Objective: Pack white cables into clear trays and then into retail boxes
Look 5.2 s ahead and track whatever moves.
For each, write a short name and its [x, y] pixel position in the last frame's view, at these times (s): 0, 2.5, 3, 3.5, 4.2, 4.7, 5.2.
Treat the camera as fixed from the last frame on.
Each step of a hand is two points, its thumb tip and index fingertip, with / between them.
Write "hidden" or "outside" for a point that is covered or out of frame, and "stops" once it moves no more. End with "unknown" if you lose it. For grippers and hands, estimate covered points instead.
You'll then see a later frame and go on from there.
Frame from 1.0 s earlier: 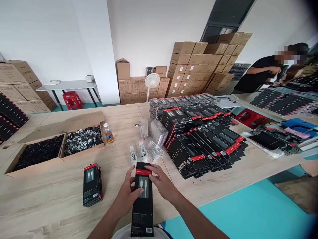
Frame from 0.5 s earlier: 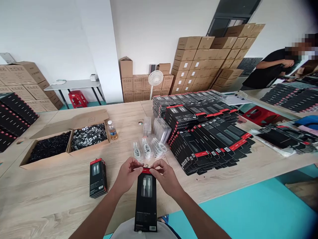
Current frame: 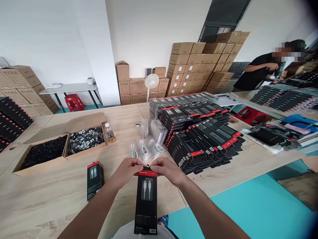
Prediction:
black and red retail box: [147, 201] [95, 173] stops
black and red retail box: [191, 144] [191, 144] [130, 172] [126, 165] [120, 187] [118, 195] [143, 179]
white cable in clear tray: [156, 149] [156, 149] [156, 149] [159, 147] [155, 192] [142, 171] [147, 167]
right hand: [150, 167]/[152, 168] [193, 159]/[193, 159] [148, 155]/[149, 156] [161, 153]/[164, 150] [172, 196]/[156, 178] [161, 167]/[149, 157] [155, 147]/[151, 144]

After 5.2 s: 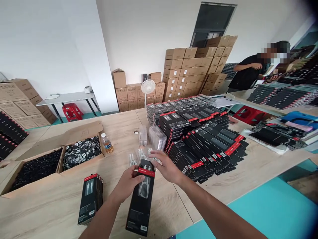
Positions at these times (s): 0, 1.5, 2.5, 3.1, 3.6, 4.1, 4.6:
black and red retail box: [141, 199] [151, 221] [89, 194] [86, 192] stops
black and red retail box: hidden hidden [180, 153] [180, 153] [125, 199] [116, 188] [135, 182]
white cable in clear tray: [145, 185] [151, 211] [90, 185] [87, 188] stops
white cable in clear tray: hidden [153, 159] [153, 159] [153, 159] [153, 159] [153, 159] [141, 153]
left hand: [145, 177]/[145, 170] [146, 182]/[151, 185] [84, 188]/[82, 184] [85, 184]/[79, 177] [127, 191]/[134, 182] [119, 185]/[120, 176] [137, 173]/[138, 166]
right hand: [153, 160]/[148, 157] [154, 185]/[155, 185] [151, 177]/[149, 171] [194, 166]/[194, 162] [140, 192]/[133, 182] [134, 154]/[140, 142] [139, 144]/[146, 133]

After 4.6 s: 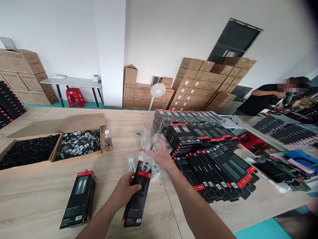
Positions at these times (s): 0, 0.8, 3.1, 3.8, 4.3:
black and red retail box: [138, 196] [158, 226] [75, 192] stops
black and red retail box: hidden [203, 184] [193, 179] [145, 198] [134, 192]
white cable in clear tray: [148, 163] [158, 229] [79, 184] stops
left hand: [142, 186]/[142, 177] [152, 202]/[149, 199] [110, 197]/[110, 184] [133, 202]/[131, 194] [129, 190]/[128, 186]
right hand: [147, 153]/[155, 142] [165, 210]/[167, 205] [193, 192]/[196, 193] [153, 174]/[155, 168] [156, 169]/[160, 159]

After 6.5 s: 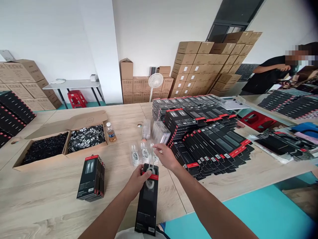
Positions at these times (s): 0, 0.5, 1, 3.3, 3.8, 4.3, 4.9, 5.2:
black and red retail box: [148, 200] [145, 196] [145, 204] [85, 176] stops
black and red retail box: hidden hidden [186, 156] [185, 157] [149, 185] [131, 174] [135, 177] [137, 179]
white cable in clear tray: [151, 173] [145, 188] [146, 195] [87, 167] stops
left hand: [151, 171]/[150, 168] [144, 178]/[142, 170] [144, 176]/[144, 172] [96, 171]/[97, 167] [147, 178]/[147, 166] [132, 172]/[131, 168] [135, 181]/[136, 177] [139, 180]/[140, 176]
right hand: [154, 150]/[151, 148] [151, 174]/[149, 169] [149, 177]/[150, 176] [184, 167]/[190, 168] [164, 186]/[163, 188] [157, 165]/[159, 153] [157, 153]/[162, 151] [162, 142]/[165, 139]

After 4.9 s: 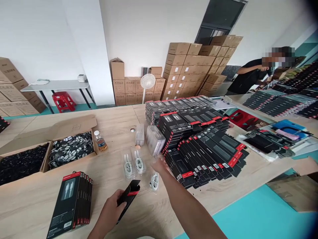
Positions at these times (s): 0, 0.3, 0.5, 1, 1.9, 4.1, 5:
black and red retail box: [126, 201] [128, 204] [135, 204] [146, 223] outside [61, 203] [61, 203]
black and red retail box: hidden hidden hidden [183, 170] [183, 170] [180, 168] [128, 200]
white cable in clear tray: hidden [154, 160] [149, 164] [146, 208] outside [65, 189] [65, 189]
left hand: [127, 202]/[128, 197] [132, 202]/[133, 196] [139, 195]/[138, 189] [143, 205]/[141, 192] [153, 205]/[157, 200] [130, 196]/[132, 178] [129, 196]/[132, 192]
right hand: [152, 162]/[156, 159] [156, 151]/[159, 146] [151, 149]/[157, 143] [147, 187]/[142, 182] [162, 207]/[164, 204] [179, 181]/[181, 183] [152, 158]/[154, 156]

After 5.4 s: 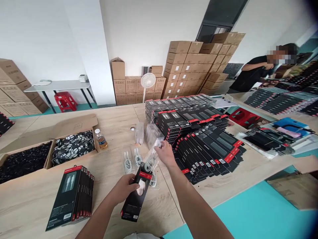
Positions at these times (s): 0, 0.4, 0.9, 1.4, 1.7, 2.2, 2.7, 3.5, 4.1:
black and red retail box: [137, 193] [142, 204] [149, 227] outside [151, 236] [99, 197] [68, 191] stops
black and red retail box: hidden hidden hidden hidden hidden [171, 166] [171, 166] [169, 174] [125, 194]
white cable in clear tray: [151, 158] [144, 193] [148, 211] [154, 221] [153, 217] [104, 179] [73, 177] [70, 179] [70, 179]
left hand: [141, 186]/[142, 183] [142, 188]/[141, 183] [141, 191]/[142, 190] [150, 194]/[156, 190] [149, 192]/[153, 193] [93, 195]/[92, 176] [58, 189]/[61, 173] [90, 181]/[81, 160] [125, 190]/[126, 180]
right hand: [155, 146]/[160, 141] [147, 176]/[143, 172] [154, 191]/[153, 190] [159, 194]/[161, 192] [160, 192]/[160, 193] [107, 181]/[110, 163] [84, 177]/[90, 166] [177, 179]/[178, 183] [148, 165]/[152, 157]

